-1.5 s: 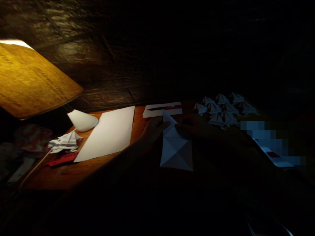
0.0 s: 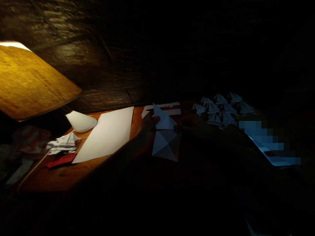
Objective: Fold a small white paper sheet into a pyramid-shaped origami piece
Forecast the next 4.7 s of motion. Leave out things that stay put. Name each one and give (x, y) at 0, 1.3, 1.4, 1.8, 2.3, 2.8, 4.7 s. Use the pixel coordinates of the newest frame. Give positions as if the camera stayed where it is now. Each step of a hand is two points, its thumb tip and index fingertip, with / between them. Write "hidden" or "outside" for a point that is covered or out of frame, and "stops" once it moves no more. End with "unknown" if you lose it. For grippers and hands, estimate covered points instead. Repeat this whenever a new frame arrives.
small creased white origami paper: (166, 131) (175, 133) (175, 131) (172, 128) (174, 126) (176, 116) (174, 127)
left hand: (161, 116)/(161, 114) (169, 126)/(167, 118) (169, 126)/(167, 117) (167, 123)/(163, 114) (166, 121)/(160, 116) (165, 120)/(165, 116) (160, 120)/(160, 119)
right hand: (175, 127)/(182, 131) (183, 118)/(181, 119) (183, 117)/(182, 117) (179, 118)/(181, 118) (179, 118)/(184, 118) (183, 112)/(187, 112) (185, 114)/(178, 117)

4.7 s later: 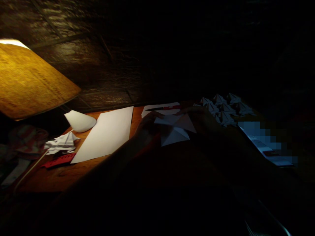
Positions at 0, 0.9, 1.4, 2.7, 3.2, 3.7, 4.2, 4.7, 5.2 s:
small creased white origami paper: (174, 127) (177, 137) (169, 127) (166, 132) (165, 132) (169, 128) (170, 127) (170, 130) (175, 124)
left hand: (160, 120)/(160, 119) (169, 124)/(166, 127) (168, 127)/(169, 127) (168, 128)/(167, 127) (167, 125)/(164, 129) (162, 121)/(159, 124) (160, 119)/(160, 121) (159, 119)/(158, 121) (160, 119)/(160, 111)
right hand: (185, 114)/(178, 117) (174, 123)/(177, 124) (172, 128)/(172, 128) (173, 126)/(177, 125) (173, 125)/(178, 125) (177, 117)/(183, 119) (178, 117)/(185, 119) (180, 114)/(185, 117) (182, 110)/(186, 113)

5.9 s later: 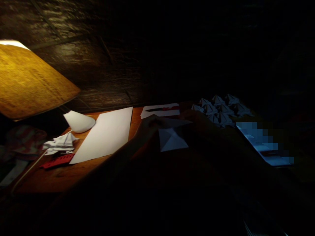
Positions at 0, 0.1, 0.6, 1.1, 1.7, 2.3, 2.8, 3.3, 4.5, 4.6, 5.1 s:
small creased white origami paper: (173, 133) (175, 134) (172, 132) (167, 120) (169, 124) (169, 124) (169, 124) (169, 124) (170, 125) stops
left hand: (163, 124)/(163, 124) (165, 127)/(164, 124) (164, 125)/(161, 126) (167, 132)/(166, 123) (164, 126)/(163, 121) (165, 130)/(164, 125) (166, 130)/(166, 126) (167, 131)/(160, 134) (175, 147)/(172, 133) (175, 148)/(173, 132) (172, 143)/(171, 136)
right hand: (182, 126)/(181, 125) (182, 127)/(180, 127) (180, 127)/(176, 120) (176, 131)/(172, 126) (177, 119)/(179, 122) (173, 133)/(174, 125) (177, 128)/(172, 125) (179, 128)/(179, 131) (178, 134)/(177, 134) stops

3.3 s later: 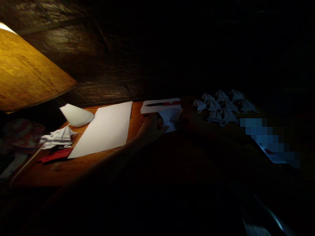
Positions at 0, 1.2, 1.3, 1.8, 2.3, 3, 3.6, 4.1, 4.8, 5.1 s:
small creased white origami paper: (170, 119) (171, 121) (171, 121) (172, 122) (172, 125) stops
left hand: (167, 127)/(161, 130) (175, 143)/(173, 129) (176, 144)/(174, 128) (173, 138)/(172, 132) (163, 131)/(164, 132) (169, 134)/(170, 135) stops
right hand: (180, 124)/(180, 126) (179, 130)/(178, 130) (178, 130)/(179, 131) (178, 129)/(177, 131) (182, 130)/(180, 131) (180, 130)/(177, 130) (182, 129)/(179, 131) (179, 128)/(178, 133) (181, 132)/(178, 134) (180, 132)/(178, 133)

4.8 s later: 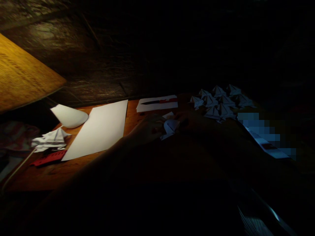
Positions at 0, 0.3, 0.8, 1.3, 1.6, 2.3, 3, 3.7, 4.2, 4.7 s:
left hand: (163, 132)/(167, 132) (164, 132)/(167, 132) (163, 131)/(166, 132) (163, 131)/(166, 132) (162, 132)/(164, 132) (163, 131)/(167, 129) (166, 133)/(169, 130) (168, 138)/(169, 130) stops
right hand: (178, 130)/(175, 132) (176, 130)/(175, 131) (173, 127)/(174, 126) (176, 127)/(167, 122) (175, 128)/(168, 123) (174, 133)/(168, 126) (177, 132)/(172, 131) (173, 133)/(172, 129) (172, 133)/(169, 132) (173, 133)/(170, 133)

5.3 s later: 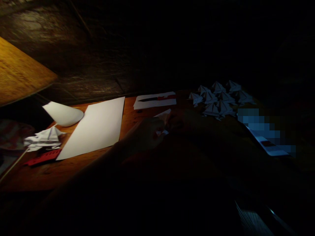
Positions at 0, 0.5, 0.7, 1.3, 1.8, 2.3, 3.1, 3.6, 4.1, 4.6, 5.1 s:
left hand: (164, 134)/(163, 133) (163, 135)/(164, 136) (163, 135)/(165, 135) (161, 135)/(164, 135) (160, 136)/(162, 138) (159, 138)/(162, 139) (159, 138)/(163, 139) (158, 137)/(165, 137) stops
right hand: (172, 131)/(169, 132) (171, 131)/(169, 131) (171, 131)/(170, 133) (171, 131)/(166, 131) (173, 131)/(167, 131) (172, 130)/(169, 131) (171, 130)/(167, 130) (170, 130)/(168, 129) (172, 130)/(166, 130) (172, 129)/(165, 128) (172, 126)/(163, 124)

